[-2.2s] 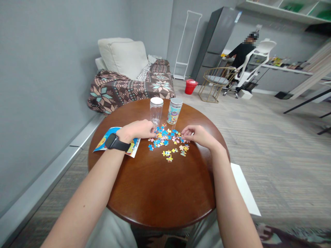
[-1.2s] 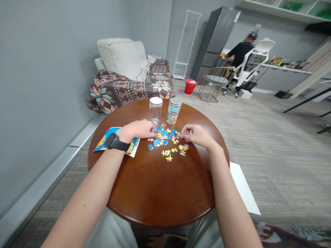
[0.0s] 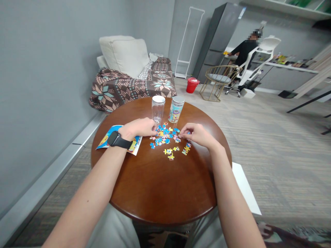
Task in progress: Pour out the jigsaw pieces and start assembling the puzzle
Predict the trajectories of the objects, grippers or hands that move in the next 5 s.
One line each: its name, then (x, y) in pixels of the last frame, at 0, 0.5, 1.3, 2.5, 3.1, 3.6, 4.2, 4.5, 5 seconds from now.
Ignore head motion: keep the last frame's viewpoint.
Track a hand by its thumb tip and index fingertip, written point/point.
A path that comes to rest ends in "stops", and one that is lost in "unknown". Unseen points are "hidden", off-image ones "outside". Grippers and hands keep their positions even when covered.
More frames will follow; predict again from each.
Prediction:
left hand: (157, 134)/(152, 135) (156, 133)/(152, 133) (157, 133)/(152, 134) (153, 136)/(149, 133) (156, 136)/(155, 134) (163, 132)/(160, 133) (166, 133)/(162, 137) (159, 129)/(155, 133) (166, 140)/(156, 137)
right hand: (181, 136)/(181, 137) (177, 142)/(176, 140) (178, 135)/(178, 136) (179, 133)/(177, 134) (181, 131)/(179, 133) (174, 134)/(172, 135) (174, 137)/(174, 139) (177, 141)/(177, 143) (174, 140)/(176, 142)

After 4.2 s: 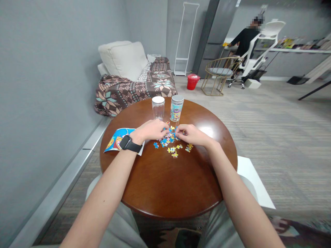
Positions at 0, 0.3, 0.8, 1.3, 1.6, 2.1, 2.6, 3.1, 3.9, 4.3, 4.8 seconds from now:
cartoon puzzle reference sheet: (125, 141) (125, 141) (125, 141) (125, 141) (125, 141) (135, 143) (138, 144) (131, 145) stops
left hand: (168, 133)/(164, 137) (162, 130)/(158, 134) (168, 140)/(159, 138) (169, 129)/(165, 131) (157, 150)/(149, 143) (143, 133)/(145, 132) (162, 122)/(155, 130) (161, 127)/(151, 135) (164, 135)/(161, 134) (160, 130)/(157, 133) (156, 124)/(156, 127)
right hand: (177, 136)/(177, 138) (180, 140)/(180, 142) (176, 139)/(179, 141) (179, 132)/(179, 134) (177, 133)/(176, 135) (176, 133)/(175, 135) (180, 129)/(178, 131) (184, 131)/(181, 132) (196, 157)/(190, 146) (200, 149)/(193, 146) (191, 134)/(191, 129)

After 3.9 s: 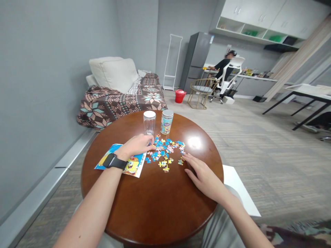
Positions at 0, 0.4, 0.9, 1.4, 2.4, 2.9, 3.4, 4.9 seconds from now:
left hand: (155, 148)/(152, 147) (151, 143)/(148, 146) (147, 137)/(147, 140) (144, 138)/(145, 141) (146, 140)/(147, 140) (147, 140)/(148, 141) (146, 140)/(147, 142) (147, 139)/(151, 137)
right hand: (187, 169)/(180, 158) (190, 161)/(183, 158) (181, 146)/(180, 141) (181, 139)/(180, 138) (176, 144)/(176, 141) (176, 142)/(175, 140) (174, 141)/(172, 139) (164, 143)/(160, 142)

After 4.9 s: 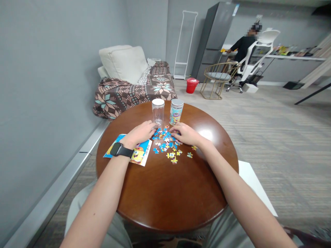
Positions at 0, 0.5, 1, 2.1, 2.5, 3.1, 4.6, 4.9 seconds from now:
left hand: (155, 130)/(159, 128) (155, 130)/(162, 130) (158, 133)/(163, 133) (155, 131)/(158, 131) (158, 133)/(162, 134) stops
right hand: (172, 134)/(169, 133) (169, 135)/(167, 133) (169, 135)/(165, 133) (166, 135)/(164, 131) (168, 136)/(165, 135) (173, 138)/(170, 135) (172, 142)/(172, 138) (173, 142)/(173, 139)

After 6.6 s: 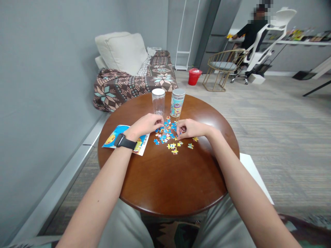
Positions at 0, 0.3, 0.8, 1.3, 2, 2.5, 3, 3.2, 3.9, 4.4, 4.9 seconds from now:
right hand: (177, 140)/(179, 137) (177, 140)/(176, 137) (177, 137)/(176, 135) (177, 138)/(179, 136) (177, 123)/(176, 122) (176, 124)/(175, 118) (177, 124)/(177, 119) (178, 125)/(177, 118) (178, 127)/(176, 121) (178, 129)/(179, 125) (178, 126)/(177, 121)

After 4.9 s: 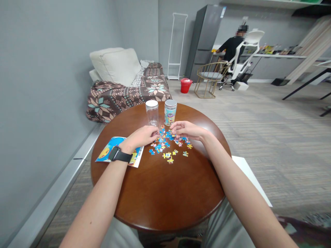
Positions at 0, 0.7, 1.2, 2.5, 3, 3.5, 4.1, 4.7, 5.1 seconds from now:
left hand: (159, 136)/(157, 138) (159, 136)/(158, 138) (159, 136)/(158, 138) (159, 136)/(157, 139) (159, 136)/(158, 138) (159, 136)/(157, 139) (148, 129)/(146, 133) (138, 135)/(133, 141) (137, 128)/(134, 133)
right hand: (173, 135)/(171, 130) (172, 133)/(172, 128) (172, 134)/(172, 130) (174, 138)/(173, 139) (183, 123)/(181, 125) (190, 126)/(183, 125) (186, 126)/(182, 127) (174, 144)/(176, 142) (177, 145)/(174, 141)

